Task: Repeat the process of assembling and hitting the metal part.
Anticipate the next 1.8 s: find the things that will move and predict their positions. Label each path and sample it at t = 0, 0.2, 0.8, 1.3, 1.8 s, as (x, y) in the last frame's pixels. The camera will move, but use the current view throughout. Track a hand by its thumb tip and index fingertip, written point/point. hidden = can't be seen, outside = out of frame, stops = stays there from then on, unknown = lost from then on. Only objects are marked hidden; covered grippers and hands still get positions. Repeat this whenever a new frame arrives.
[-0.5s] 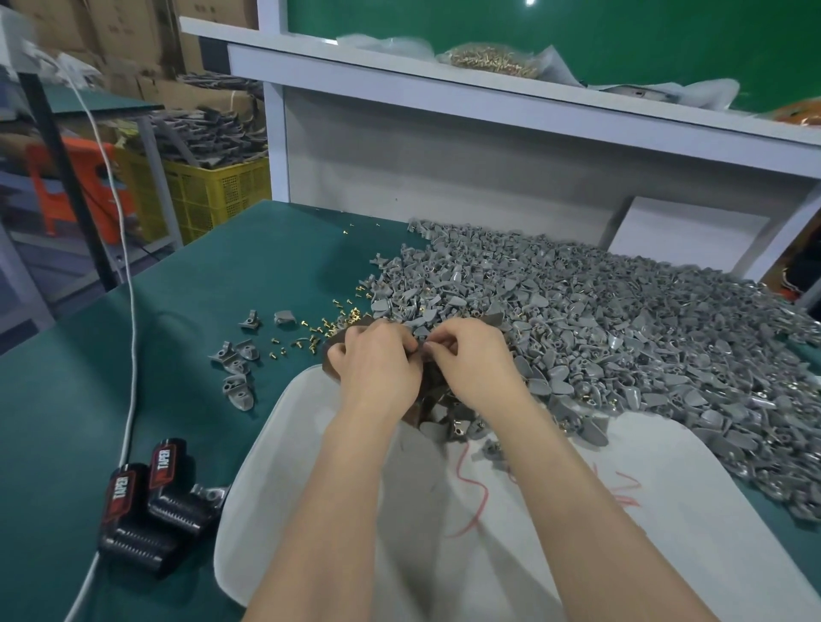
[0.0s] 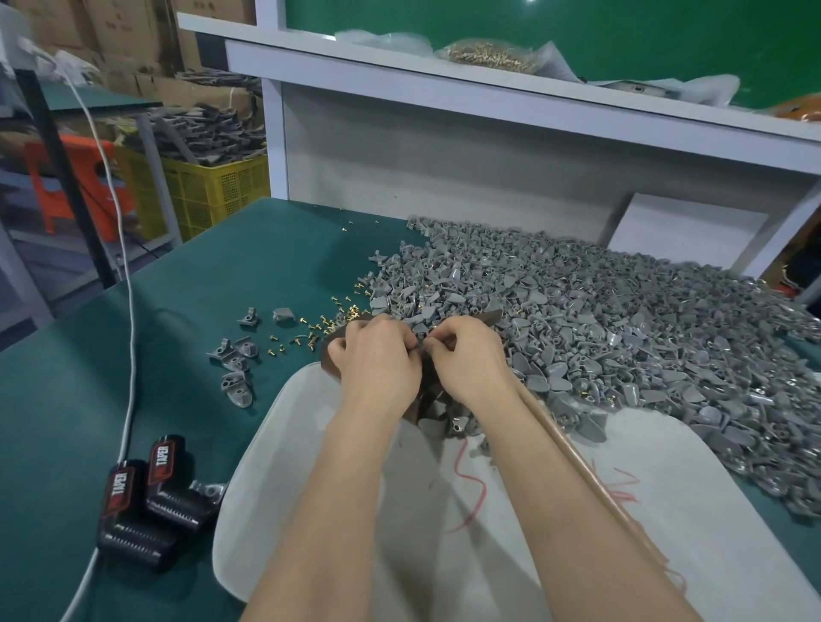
hammer with wooden handle: (516, 382) (517, 383) (502, 352) (506, 351) (493, 358)
right hand: (430, 336)/(425, 344) (429, 336)/(424, 342) (495, 363)/(505, 353) (493, 346)/(482, 296) (477, 358)/(460, 305)

